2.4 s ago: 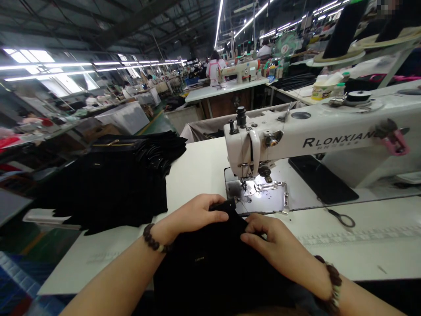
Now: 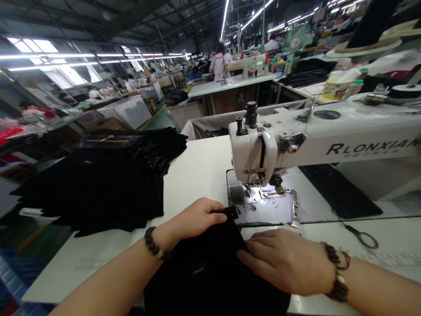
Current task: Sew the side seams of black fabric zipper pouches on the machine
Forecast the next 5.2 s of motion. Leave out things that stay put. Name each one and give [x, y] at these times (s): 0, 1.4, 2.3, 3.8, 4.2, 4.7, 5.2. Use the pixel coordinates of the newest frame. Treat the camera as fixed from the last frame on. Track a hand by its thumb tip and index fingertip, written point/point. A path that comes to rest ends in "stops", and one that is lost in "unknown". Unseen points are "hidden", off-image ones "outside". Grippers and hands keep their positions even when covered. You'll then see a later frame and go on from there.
black fabric zipper pouch: [212, 265] [224, 226] [223, 227] [210, 211] [210, 210] [210, 209] [211, 203]
metal swing-away seam guide: [295, 206] [295, 206] [295, 206] [295, 206] [295, 206] [295, 206] [293, 216]
right hand: [254, 262]/[237, 257] [258, 212]/[257, 216] [255, 220]/[249, 215] [256, 211]/[249, 207] [257, 210]/[248, 203] [257, 209]/[248, 202] [295, 227]/[289, 221]

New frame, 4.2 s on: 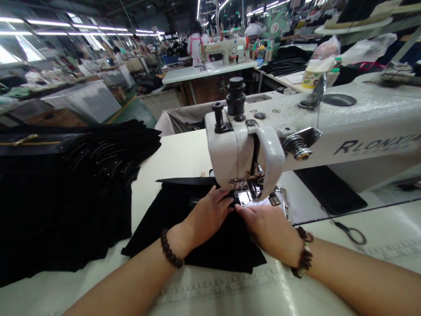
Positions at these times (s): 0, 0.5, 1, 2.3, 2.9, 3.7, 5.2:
metal swing-away seam guide: [285, 200] [285, 200] [286, 221] [263, 200] stops
left hand: [233, 208]/[234, 202] [232, 206]/[234, 202] [223, 263]/[236, 244] [221, 253]/[227, 246] [233, 260]/[232, 250] [234, 263]/[233, 268] [241, 269]/[235, 261]
right hand: [247, 216]/[236, 208] [247, 216]/[236, 207] [289, 234]/[282, 229] [256, 268]/[248, 258] [255, 275]/[254, 270] [261, 293]/[254, 275] [266, 270]/[261, 273]

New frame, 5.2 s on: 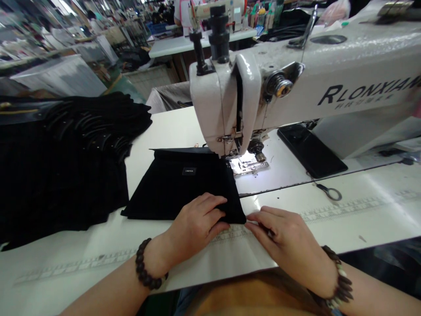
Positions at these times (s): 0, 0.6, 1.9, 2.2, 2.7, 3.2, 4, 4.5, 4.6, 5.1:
left hand: [229, 222]/[224, 218] [229, 221]/[223, 219] [227, 220]/[226, 221] [221, 211]/[227, 212] [224, 217]/[233, 215] [224, 215]/[233, 213] [230, 224]/[239, 218] [234, 227]/[240, 221] stops
right hand: [251, 221]/[247, 225] [244, 221]/[241, 222] [249, 227]/[241, 230] [248, 233]/[242, 237] [251, 235]/[245, 236] [250, 241]/[238, 225] [246, 242]/[243, 234] [257, 240]/[252, 234] [256, 237]/[246, 225] [252, 230]/[243, 225]

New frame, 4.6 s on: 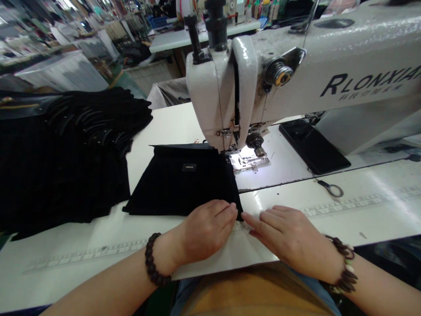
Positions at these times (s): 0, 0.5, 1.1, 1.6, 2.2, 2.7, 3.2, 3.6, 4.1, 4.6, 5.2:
black fabric zipper pouch: [186, 182] [186, 181] [185, 170] [182, 159] [178, 147] [176, 147] [171, 205] [195, 229] [197, 232] [200, 250] [204, 257]
left hand: [232, 222]/[238, 215] [231, 222]/[237, 217] [226, 203]/[234, 199] [222, 186]/[231, 183] [217, 164]/[223, 164] [218, 161]/[223, 160] [212, 181]/[222, 173] [227, 190]/[227, 171] [227, 259]/[234, 213] outside/[206, 309] outside
right hand: [254, 232]/[244, 220] [251, 225]/[241, 220] [246, 214]/[237, 200] [241, 196]/[234, 184] [235, 183]/[232, 177] [236, 183]/[234, 178] [237, 184]/[235, 179] [239, 185]/[235, 178] [255, 214]/[257, 220] [249, 310]/outside outside

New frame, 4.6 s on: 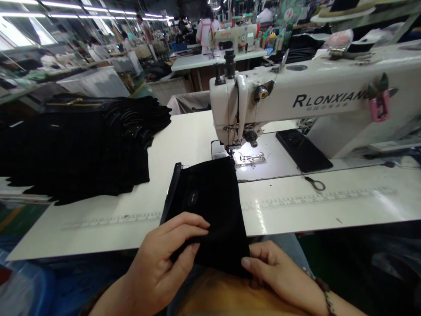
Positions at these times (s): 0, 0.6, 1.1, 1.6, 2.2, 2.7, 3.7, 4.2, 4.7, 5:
black fabric zipper pouch: [205, 211] [207, 220] [206, 219] [205, 220] [204, 217] [209, 207] [203, 160] [202, 146] [198, 139] [197, 137]
left hand: [191, 241]/[209, 236] [225, 274]/[244, 265] [241, 289]/[247, 272] [237, 286]/[247, 269] [233, 292]/[247, 272] [243, 265]/[244, 263] [225, 188]/[226, 192] [222, 169]/[224, 172] [221, 157]/[225, 159] [217, 151]/[220, 153]
right hand: [239, 258]/[250, 276] [248, 289]/[263, 295] [245, 300]/[264, 301] [273, 293]/[264, 277] [273, 295]/[259, 293] unknown

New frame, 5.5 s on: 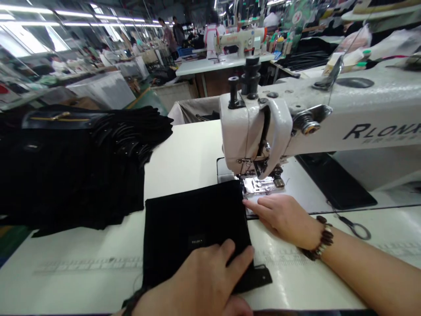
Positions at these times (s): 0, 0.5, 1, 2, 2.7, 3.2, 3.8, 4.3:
black fabric zipper pouch: [197, 235] [189, 227] [204, 242] [200, 248] [200, 223] [197, 195] [197, 186] [197, 194]
metal swing-away seam guide: [262, 187] [262, 187] [262, 187] [262, 187] [262, 187] [262, 187] [263, 193] [288, 205]
left hand: [247, 313]/[250, 252] [209, 282]/[225, 274] [246, 300]/[251, 289] [248, 292]/[258, 262] [242, 255]/[252, 233] [234, 215]/[243, 204] [231, 193]/[241, 185] [234, 220]/[243, 203]
right hand: [258, 211]/[244, 202] [254, 220]/[238, 208] [259, 224]/[244, 219] outside/[261, 285] [269, 257]/[252, 246] [254, 213]/[245, 209] [253, 196]/[251, 191] [273, 204]/[279, 213]

